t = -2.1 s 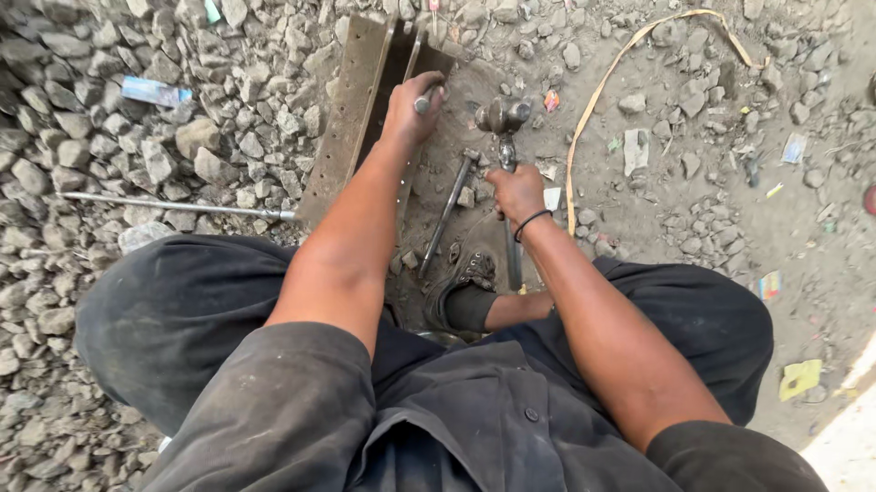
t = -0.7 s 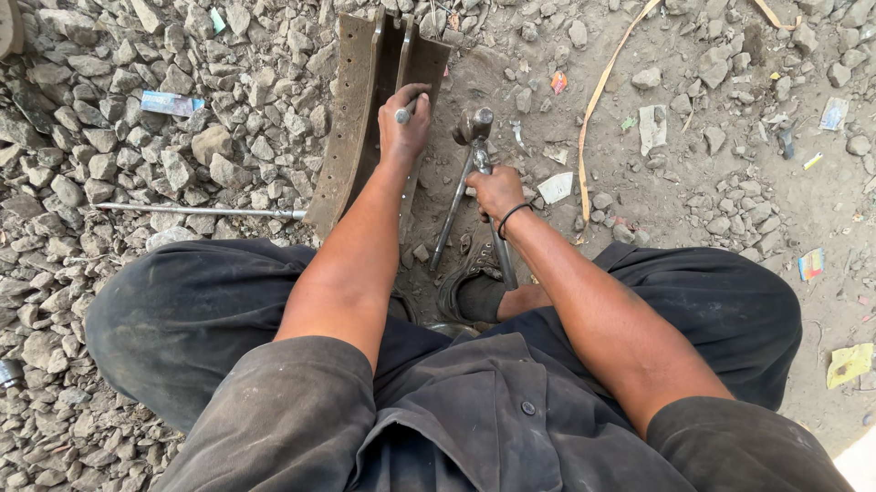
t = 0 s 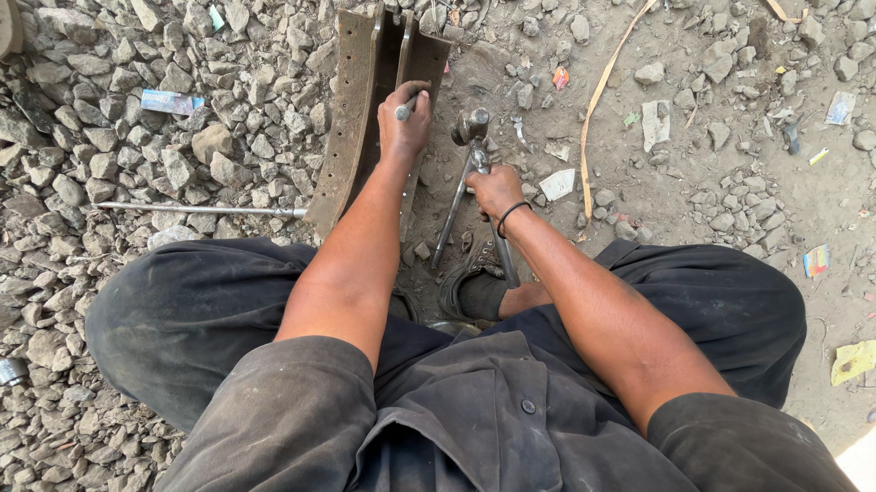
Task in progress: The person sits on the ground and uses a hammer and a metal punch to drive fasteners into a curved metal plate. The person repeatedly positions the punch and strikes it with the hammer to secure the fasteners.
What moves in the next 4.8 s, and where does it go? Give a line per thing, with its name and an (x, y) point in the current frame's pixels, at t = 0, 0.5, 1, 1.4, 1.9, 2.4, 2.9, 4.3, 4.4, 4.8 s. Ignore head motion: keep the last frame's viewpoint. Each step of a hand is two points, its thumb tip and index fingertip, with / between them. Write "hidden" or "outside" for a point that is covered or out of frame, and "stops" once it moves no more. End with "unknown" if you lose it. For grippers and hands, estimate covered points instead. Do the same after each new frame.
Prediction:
ball-peen hammer with metal handle: (480, 160) (486, 149) (498, 108) (507, 128) (509, 112) (496, 140) (507, 131) (483, 149) stops
steel punch: (404, 111) (427, 106) (450, 93) (429, 80) (430, 93) (426, 106) (421, 119) (396, 102) stops
left hand: (422, 90)/(425, 85) (438, 86)/(436, 82) (448, 94)/(451, 90) (442, 76)/(440, 71) (440, 85)/(442, 72) (447, 96)/(451, 84) (436, 98)/(437, 89) (418, 93)/(420, 89) stops
right hand: (468, 178)/(472, 187) (472, 166)/(479, 182) (482, 134)/(484, 112) (491, 150)/(499, 166) (481, 126)/(493, 148) (487, 163)/(501, 170) (487, 148)/(498, 164) (468, 167)/(473, 174) stops

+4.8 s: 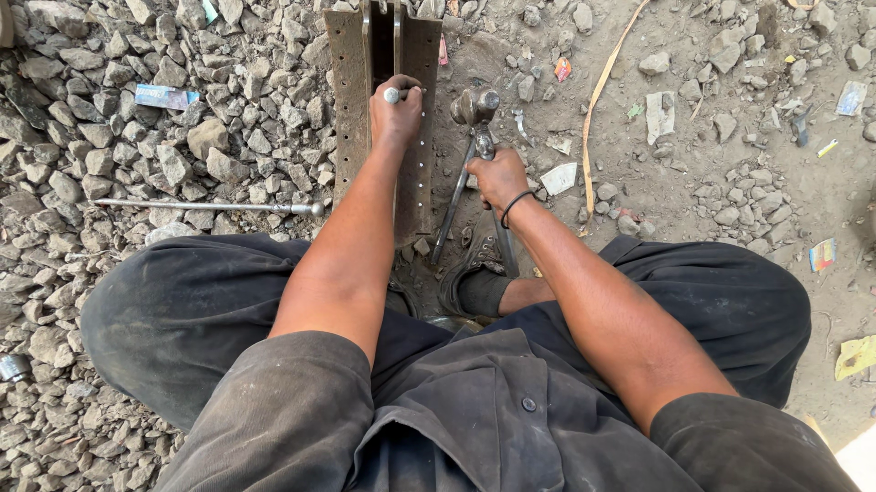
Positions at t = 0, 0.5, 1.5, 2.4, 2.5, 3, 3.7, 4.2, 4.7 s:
ball-peen hammer with metal handle: (483, 144) (481, 145) (510, 134) (486, 145) (486, 146) (482, 150) (478, 153) (650, 93) (498, 146)
steel punch: (393, 96) (400, 97) (447, 90) (397, 99) (396, 100) (394, 98) (400, 99) (448, 100) (434, 100)
left hand: (416, 86)/(417, 82) (420, 85)/(421, 82) (439, 93)/(442, 92) (421, 90)/(415, 95) (420, 92)/(413, 98) (421, 88)/(413, 95) (424, 93)/(416, 97) (449, 106)/(444, 109) (447, 100)/(434, 104)
right hand: (468, 161)/(473, 167) (467, 165)/(471, 174) (499, 157)/(508, 171) (468, 164)/(476, 172) (468, 166)/(476, 173) (465, 169)/(474, 176) (464, 173)/(471, 180) (536, 105)/(541, 119) (485, 165)/(495, 176)

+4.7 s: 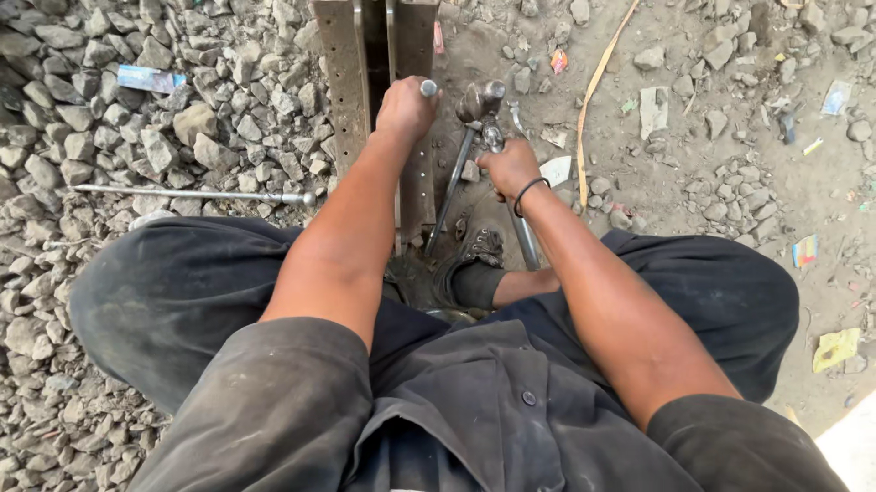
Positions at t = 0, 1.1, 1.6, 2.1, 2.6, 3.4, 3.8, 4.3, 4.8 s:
ball-peen hammer with metal handle: (493, 138) (477, 144) (476, 145) (473, 145) (619, 66) (492, 133) (486, 135) stops
steel punch: (428, 90) (410, 95) (415, 96) (415, 93) (440, 97) (421, 93) (422, 102) stops
left hand: (441, 90)/(429, 94) (431, 106)/(413, 110) (433, 105)/(417, 113) (431, 106)/(416, 109) (443, 111)/(436, 112) (439, 110)/(416, 108) (437, 121)/(416, 123) stops
right hand: (479, 157)/(489, 168) (462, 162)/(473, 169) (463, 164)/(471, 168) (462, 166)/(472, 171) (521, 79)/(525, 100) (470, 149)/(482, 158) (465, 153)/(476, 160) stops

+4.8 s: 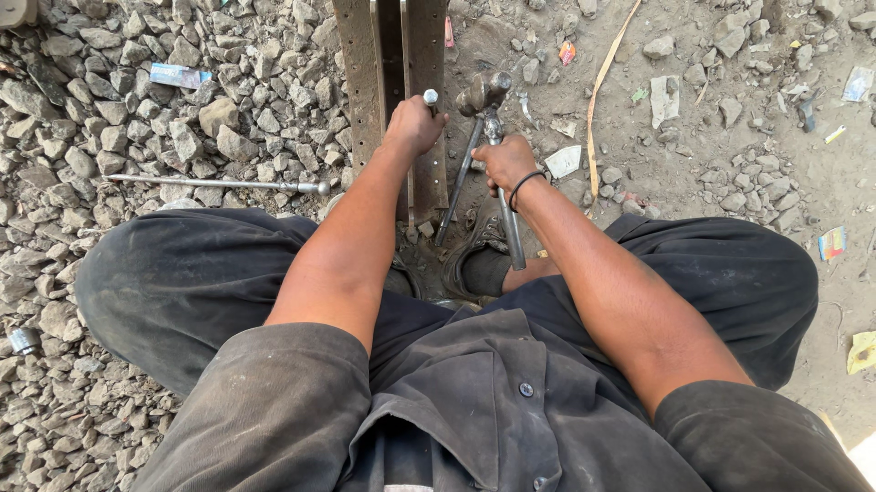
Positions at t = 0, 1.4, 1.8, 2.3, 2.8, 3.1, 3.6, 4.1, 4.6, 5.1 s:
ball-peen hammer with metal handle: (493, 130) (498, 127) (504, 127) (497, 132) (517, 77) (541, 58) (507, 133) (496, 135) (497, 136) (525, 134)
steel punch: (430, 100) (446, 112) (442, 105) (438, 107) (448, 110) (451, 115) (444, 105) (441, 112) (443, 114) (450, 118)
left hand: (446, 117)/(426, 121) (462, 125)/(444, 126) (457, 126)/(439, 125) (455, 130)/(433, 135) (458, 132)/(444, 129) (459, 136)/(445, 135) (462, 119)/(443, 119) (456, 134)/(440, 134) (458, 136)/(439, 133) (461, 142)/(445, 132)
right hand: (474, 149)/(484, 157) (481, 149)/(494, 160) (484, 146)/(497, 152) (478, 151)/(489, 158) (486, 90)/(496, 110) (504, 73)/(510, 99) (489, 154)/(502, 159) (481, 158)/(492, 165) (480, 160)/(491, 165) (532, 33)/(537, 72)

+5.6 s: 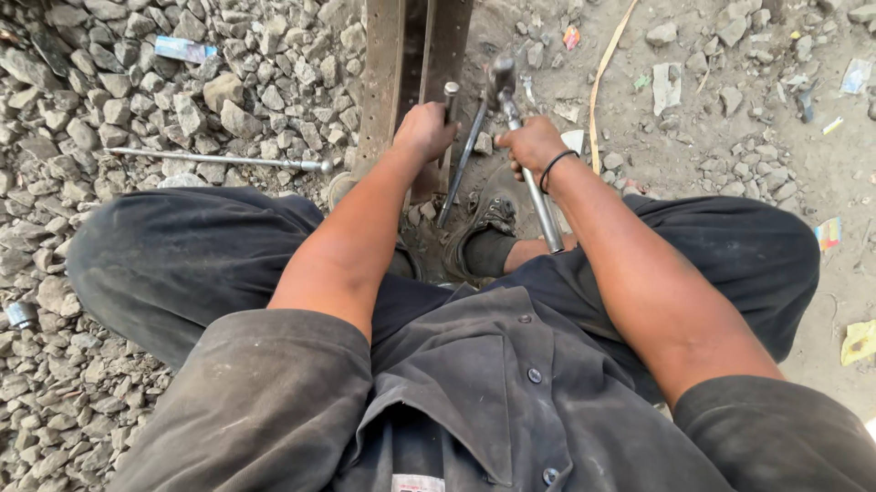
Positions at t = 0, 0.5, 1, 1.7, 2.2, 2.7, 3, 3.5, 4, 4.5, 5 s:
ball-peen hammer with metal handle: (512, 116) (533, 124) (532, 115) (520, 109) (518, 107) (524, 108) (523, 109) (526, 107) (518, 104) (516, 105) (523, 127)
steel punch: (450, 100) (394, 25) (405, 95) (382, 75) (381, 86) (384, 142) (387, 140) (392, 137) (388, 123) (384, 109) (380, 94)
curved perforated metal plate (brake shoe): (411, 82) (411, 82) (416, 82) (428, 70) (426, 54) (401, 67) (404, 67) (411, 65) (429, 88) (424, 72) (410, 68)
left hand: (462, 125)/(447, 122) (412, 33)/(407, 50) (435, 113)/(396, 100) (412, 96)/(383, 97) (411, 71)/(403, 71) (396, 83)/(399, 87) (396, 85)/(395, 95) (404, 82)/(402, 95) (438, 111)/(424, 117) (433, 95)/(408, 110) (386, 102)/(376, 109)
right hand: (497, 136)/(506, 141) (523, 139)/(527, 125) (533, 124)/(543, 121) (528, 100)/(532, 102) (528, 94)/(535, 98) (538, 95)/(544, 100) (534, 102)/(542, 106) (534, 96)/(542, 102) (523, 102)/(534, 107) (516, 112)/(531, 115) (503, 157)/(510, 157)

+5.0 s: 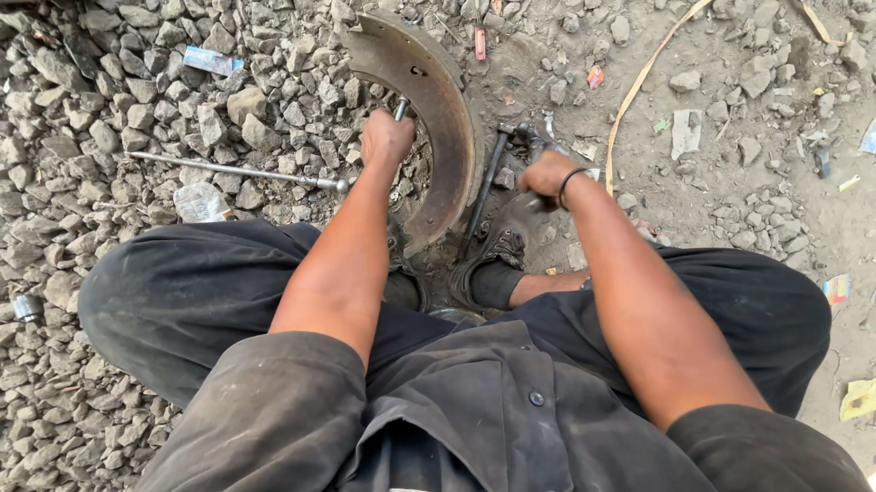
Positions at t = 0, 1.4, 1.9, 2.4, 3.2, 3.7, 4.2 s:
ball-peen hammer with metal handle: (539, 157) (566, 121) (561, 140) (715, 133) (542, 138) (582, 118) (791, 164)
steel punch: (400, 111) (506, 94) (518, 100) (499, 92) (503, 94) (506, 96) (508, 102)
left hand: (405, 120)/(394, 125) (527, 97)/(505, 120) (525, 107)/(512, 111) (520, 98)/(496, 120) (522, 107)/(517, 104) (522, 104)/(502, 125) (526, 109)/(504, 122)
right hand: (517, 184)/(523, 185) (564, 151)/(559, 188) (565, 158)/(556, 202) (680, 188)/(611, 191) (549, 159)/(542, 204) (609, 151)/(562, 185) (689, 213)/(625, 203)

